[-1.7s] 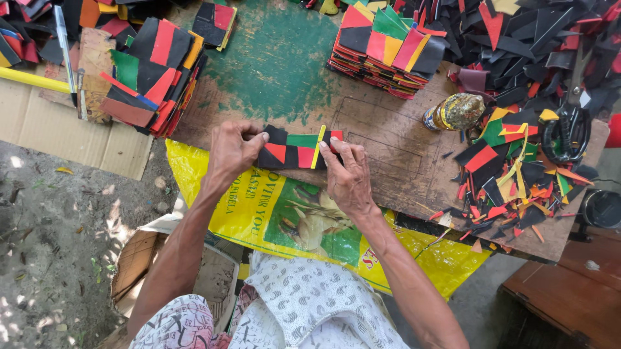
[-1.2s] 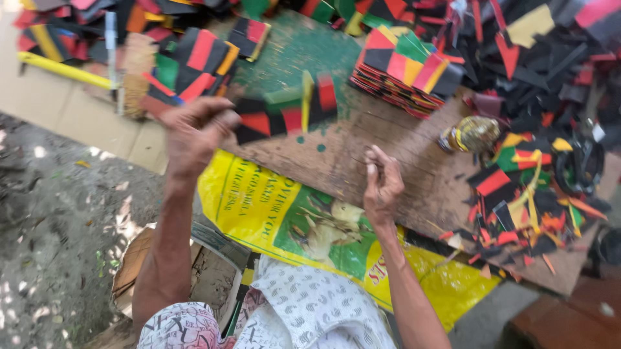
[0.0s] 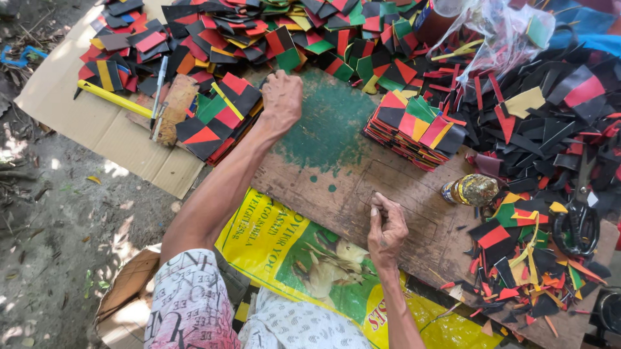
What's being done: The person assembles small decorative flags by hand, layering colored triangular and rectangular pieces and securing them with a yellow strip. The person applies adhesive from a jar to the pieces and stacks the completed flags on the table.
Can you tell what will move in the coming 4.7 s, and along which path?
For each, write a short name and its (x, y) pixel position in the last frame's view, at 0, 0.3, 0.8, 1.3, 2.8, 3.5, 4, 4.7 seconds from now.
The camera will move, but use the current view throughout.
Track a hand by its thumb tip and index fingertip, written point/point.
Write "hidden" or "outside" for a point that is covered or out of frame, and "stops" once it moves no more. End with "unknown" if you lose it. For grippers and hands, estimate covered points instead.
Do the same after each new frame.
red and black square piece: hidden hidden hidden hidden (366, 182) (419, 210) (414, 216) (403, 214)
thin yellow strip: hidden hidden hidden hidden hidden (381, 193) (378, 194) (369, 210)
green, red and black piece with yellow back: hidden hidden hidden hidden (355, 198) (371, 187) (371, 188) (358, 192)
left hand: (289, 98)/(288, 85) (288, 80)/(290, 70) (282, 66)/(282, 72) (354, 171)/(367, 156) (343, 185)/(353, 170) (373, 206)/(367, 199) (369, 200)/(364, 199) (367, 218)/(370, 207)
right hand: (376, 207)/(379, 194) (377, 205)/(380, 192) (379, 203)/(383, 189) (390, 216)/(397, 202) (366, 198)/(374, 173) (412, 222)/(430, 213) (423, 225)/(415, 217) (411, 226)/(404, 216)

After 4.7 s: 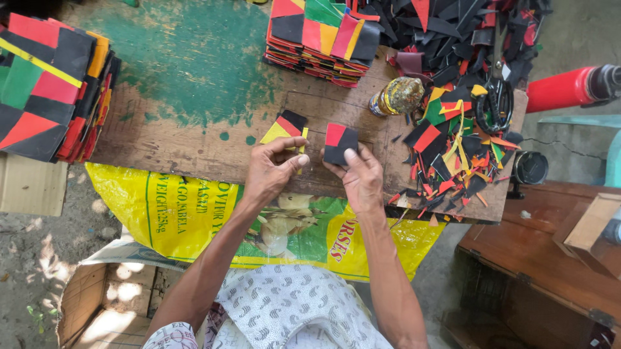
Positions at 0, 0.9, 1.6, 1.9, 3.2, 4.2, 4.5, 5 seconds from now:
red and black square piece: (341, 143) (325, 148) (329, 148) (329, 146) (326, 149) (324, 150) stops
thin yellow strip: (303, 147) (302, 151) (291, 141) (271, 146) (303, 147) stops
left hand: (303, 158)/(303, 142) (295, 158)/(299, 140) (283, 151)/(282, 137) (276, 150)/(269, 122) (300, 165)/(304, 148) stops
right hand: (352, 151)/(342, 141) (331, 156)/(330, 148) (335, 155)/(333, 146) (340, 154)/(335, 145) (320, 163)/(329, 146) (318, 162)/(327, 147) (316, 166)/(340, 141) (312, 169)/(317, 152)

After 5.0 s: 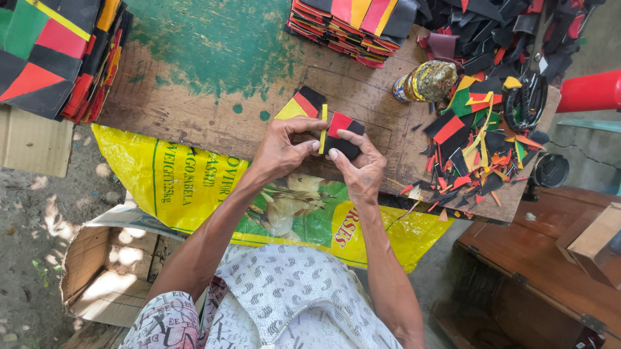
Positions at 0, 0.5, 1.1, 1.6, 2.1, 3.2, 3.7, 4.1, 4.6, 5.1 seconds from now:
red and black square piece: (344, 136) (344, 137) (344, 139) (342, 140) (342, 144) (337, 149) (338, 150) (337, 158) (338, 161) (337, 164)
thin yellow strip: (323, 129) (323, 130) (323, 132) (324, 134) (323, 138) (320, 143) (319, 145) (322, 152) stops
right hand: (331, 151)/(338, 133) (332, 150)/(338, 134) (330, 152)/(337, 137) (331, 150)/(336, 133) (332, 149)/(337, 136) (330, 151)/(336, 136) (328, 152)/(335, 138) (335, 146)/(339, 136) (336, 149)/(340, 140) (336, 152)/(341, 146)

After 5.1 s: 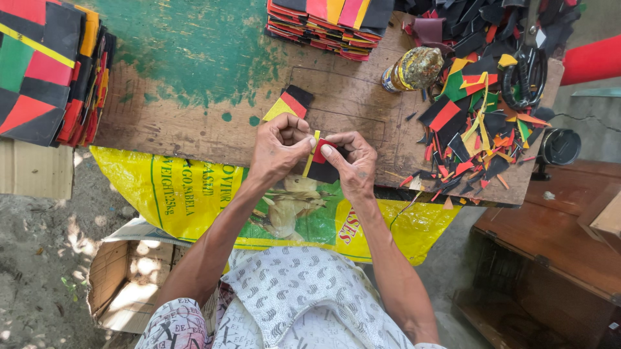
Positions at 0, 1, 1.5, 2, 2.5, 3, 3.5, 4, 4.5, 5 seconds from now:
red and black square piece: (327, 161) (324, 166) (327, 159) (332, 152) (335, 154) (321, 135) (346, 141) (346, 141) (347, 142) (349, 135)
thin yellow strip: (311, 154) (310, 158) (313, 154) (315, 146) (320, 142) (301, 127) (333, 131) (332, 133) (333, 133) (331, 127)
green, red and black piece with yellow back: (289, 105) (289, 105) (289, 105) (289, 105) (289, 105) (289, 105) (289, 105) (291, 110) (284, 124) (278, 119)
left hand: (313, 140)/(307, 130) (315, 146)/(308, 135) (311, 141)/(311, 124) (314, 147)/(306, 127) (321, 150)/(318, 139) (302, 119)/(297, 107) (302, 113)/(299, 82) (303, 120)/(300, 87) (296, 126)/(302, 119) (279, 129)/(286, 120)
right hand: (325, 149)/(331, 142) (323, 154)/(328, 142) (324, 148)/(333, 129) (324, 151)/(339, 119) (324, 155)/(334, 124) (352, 144)/(364, 114) (341, 141)/(343, 131) (340, 144)/(343, 139) (342, 142)/(343, 134) (339, 139)/(343, 128)

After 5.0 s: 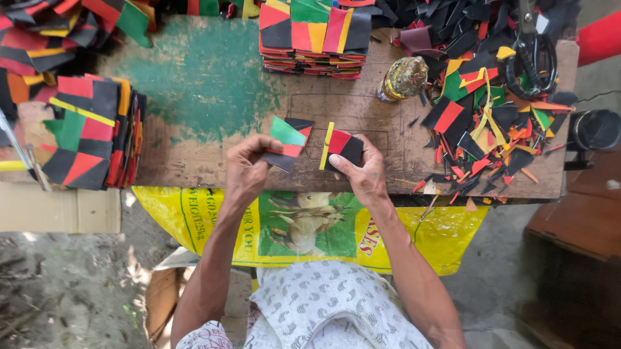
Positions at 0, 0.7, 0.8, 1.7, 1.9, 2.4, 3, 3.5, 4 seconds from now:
red and black square piece: (344, 150) (338, 145) (338, 144) (337, 144) (338, 144) (338, 144) (337, 146) (336, 160) (338, 162)
green, red and black piece with yellow back: (284, 143) (305, 138) (306, 139) (307, 140) (308, 140) (308, 140) (307, 140) (306, 145) (308, 146)
left hand: (278, 154)/(283, 145) (301, 158)/(300, 139) (302, 158)/(301, 139) (305, 158)/(304, 138) (305, 158)/(305, 138) (306, 159)/(304, 140) (307, 158)/(303, 139) (314, 161)/(309, 138) (315, 160)/(312, 138)
right hand: (334, 156)/(339, 145) (328, 152)/(334, 136) (328, 152)/(333, 136) (325, 152)/(331, 138) (326, 153)/(331, 138) (323, 157)/(332, 140) (322, 158)/(332, 140) (324, 157)/(332, 133) (327, 155)/(333, 139)

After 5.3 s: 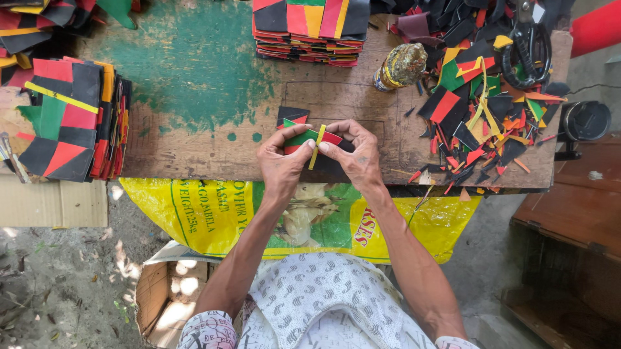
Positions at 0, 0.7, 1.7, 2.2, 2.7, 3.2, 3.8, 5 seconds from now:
red and black square piece: (334, 153) (333, 155) (330, 155) (335, 144) (338, 140) (341, 143) (338, 148) (335, 151)
left hand: (312, 142)/(306, 126) (312, 140)/(307, 130) (312, 141)/(304, 135) (310, 146)/(298, 126) (308, 145)/(308, 133) (310, 150)/(309, 137) (312, 154)/(307, 138) (310, 156)/(307, 141)
right hand: (321, 146)/(327, 131) (323, 145)/(328, 133) (320, 146)/(328, 121) (319, 150)/(331, 119) (323, 147)/(331, 126) (322, 147)/(329, 125) (320, 154)/(330, 131) (317, 155)/(323, 128)

